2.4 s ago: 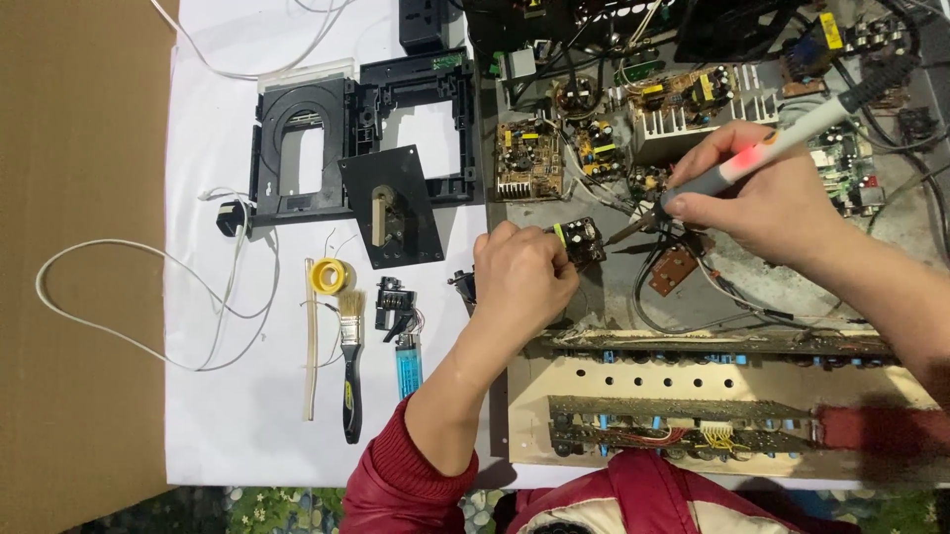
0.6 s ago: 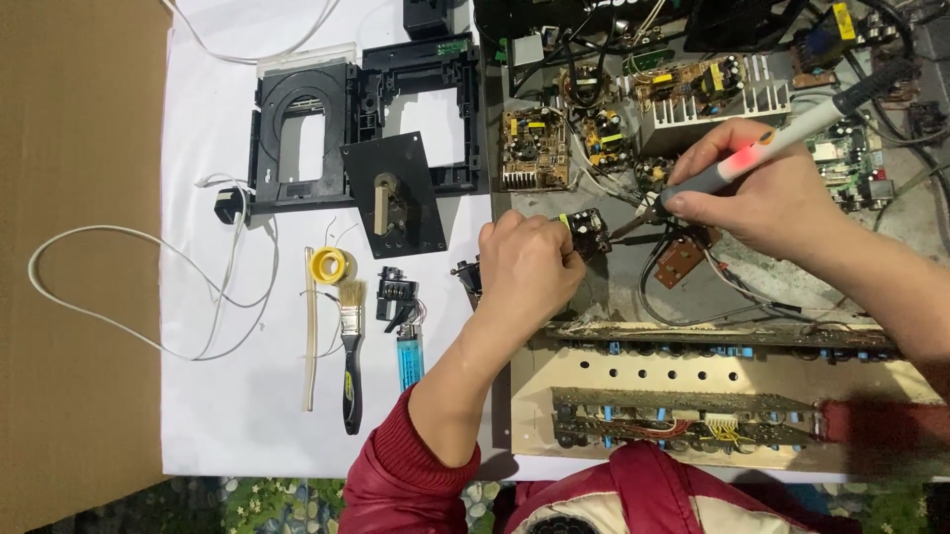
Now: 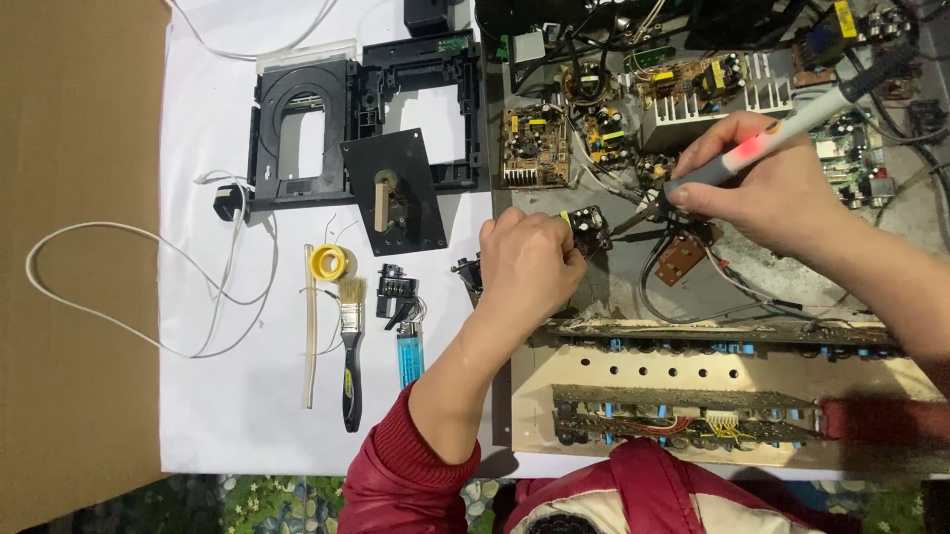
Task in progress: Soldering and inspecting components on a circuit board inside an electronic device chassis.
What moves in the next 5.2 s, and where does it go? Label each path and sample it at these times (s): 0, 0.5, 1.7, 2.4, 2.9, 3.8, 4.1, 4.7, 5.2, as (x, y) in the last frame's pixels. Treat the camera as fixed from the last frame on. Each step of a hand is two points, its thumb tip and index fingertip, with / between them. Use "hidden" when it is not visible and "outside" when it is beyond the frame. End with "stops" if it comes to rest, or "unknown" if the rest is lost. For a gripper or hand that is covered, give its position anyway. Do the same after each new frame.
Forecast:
grey and white soldering iron: (751, 150) (751, 151) (752, 152) (753, 152) (756, 148) (742, 128) stops
left hand: (557, 254)/(559, 263) (556, 253)/(557, 266) (555, 253)/(557, 264) (555, 256)/(557, 263) (557, 255)/(557, 262) (556, 248)/(562, 250) (546, 243)/(543, 255) (550, 242)/(542, 251) (540, 241)/(540, 256)
right hand: (673, 196)/(696, 172) (675, 197)/(697, 172) (674, 199)/(698, 174) (675, 198)/(698, 175) (674, 196)/(699, 168) (671, 171)/(698, 159) stops

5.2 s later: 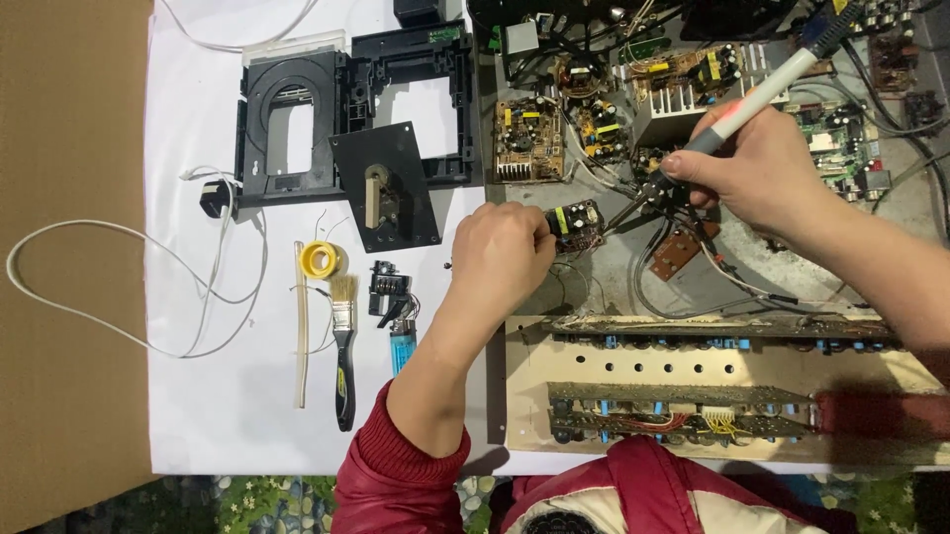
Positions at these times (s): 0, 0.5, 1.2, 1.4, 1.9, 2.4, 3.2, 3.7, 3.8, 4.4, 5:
right hand: (666, 162)/(694, 151) (667, 161)/(696, 149) (662, 154)/(695, 161) (662, 154)/(702, 165) (661, 154)/(692, 156) (664, 156)/(695, 158) (682, 146)/(709, 143) (676, 153)/(703, 147) stops

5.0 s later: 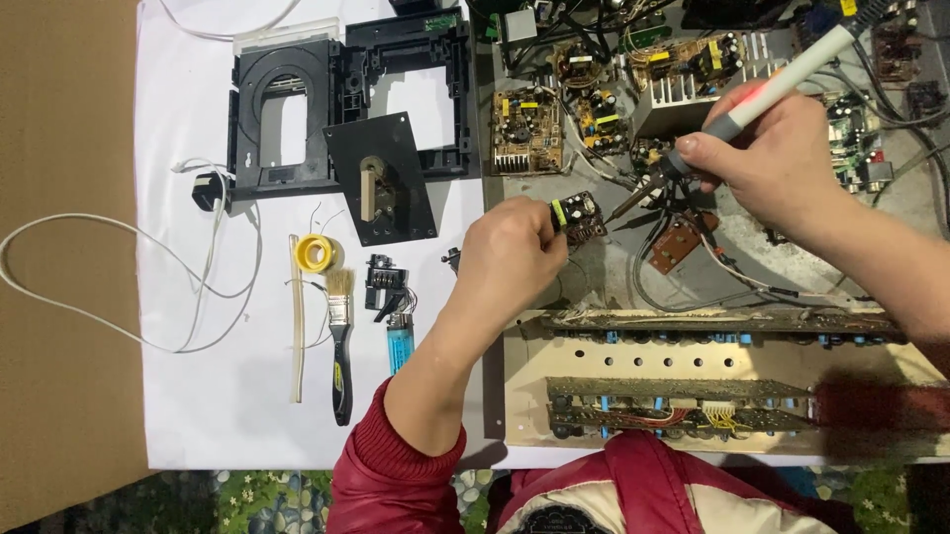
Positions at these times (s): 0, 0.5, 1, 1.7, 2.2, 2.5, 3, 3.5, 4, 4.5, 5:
left hand: (547, 238)/(538, 254) (551, 254)/(536, 260) (508, 256)/(531, 262) (549, 234)/(547, 250) stops

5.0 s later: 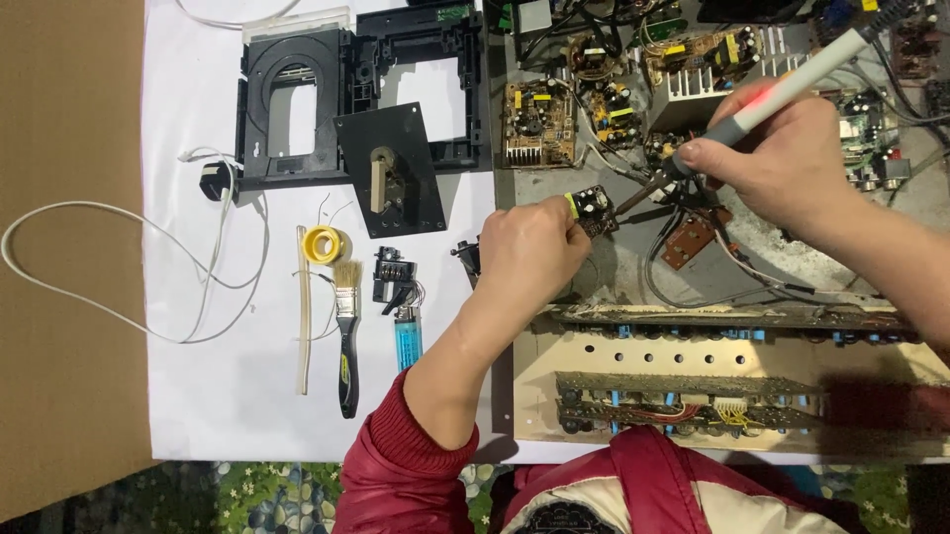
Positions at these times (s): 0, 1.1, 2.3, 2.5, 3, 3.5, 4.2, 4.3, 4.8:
grey and white soldering iron: (757, 113) (758, 112) (748, 113) (746, 113) (745, 112) (759, 102) (763, 105) (764, 99) (781, 82)
left hand: (558, 229)/(553, 242) (564, 236)/(555, 251) (559, 236)/(556, 249) (561, 236)/(556, 249) (569, 233)/(559, 245) (562, 233)/(558, 245) (670, 438)/(699, 440) outside outside
right hand: (683, 150)/(714, 136) (683, 149)/(715, 134) (678, 151)/(710, 135) (677, 151)/(711, 132) (679, 149)/(709, 136) (689, 141)/(716, 129) (703, 124)/(733, 114) (704, 122)/(733, 117) (713, 110)/(744, 104)

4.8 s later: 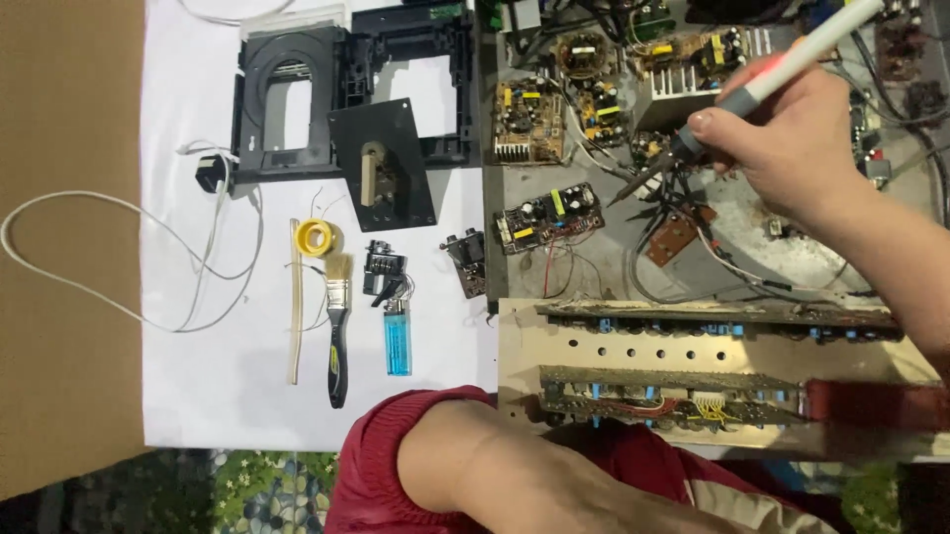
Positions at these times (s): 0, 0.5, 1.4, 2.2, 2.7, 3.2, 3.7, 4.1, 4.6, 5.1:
grey and white soldering iron: (754, 92) (779, 70) (799, 68) (787, 75) (767, 90) (768, 85) (764, 87) (761, 90) (783, 77) (714, 141)
small dark circuit board with yellow-green transformer: (548, 218) (548, 218) (548, 218) (548, 218) (563, 218) (568, 214) (564, 217) stops
left hand: (578, 520)/(643, 526) (495, 213)/(534, 232) (666, 481)/(771, 499) (526, 221)/(528, 224) (525, 277)/(558, 259) (571, 237)/(567, 234) (551, 237)/(557, 234) (555, 249)/(553, 244) (538, 253)/(544, 259) (539, 247)/(541, 257)
right hand: (690, 118)/(720, 113) (707, 112)/(726, 105) (722, 105)/(755, 89) (707, 116)/(733, 108) (700, 126)/(723, 117) (696, 127)/(721, 117) (696, 125)/(717, 122) (693, 126)/(717, 119) (728, 93)/(747, 88) (656, 196)/(660, 169)

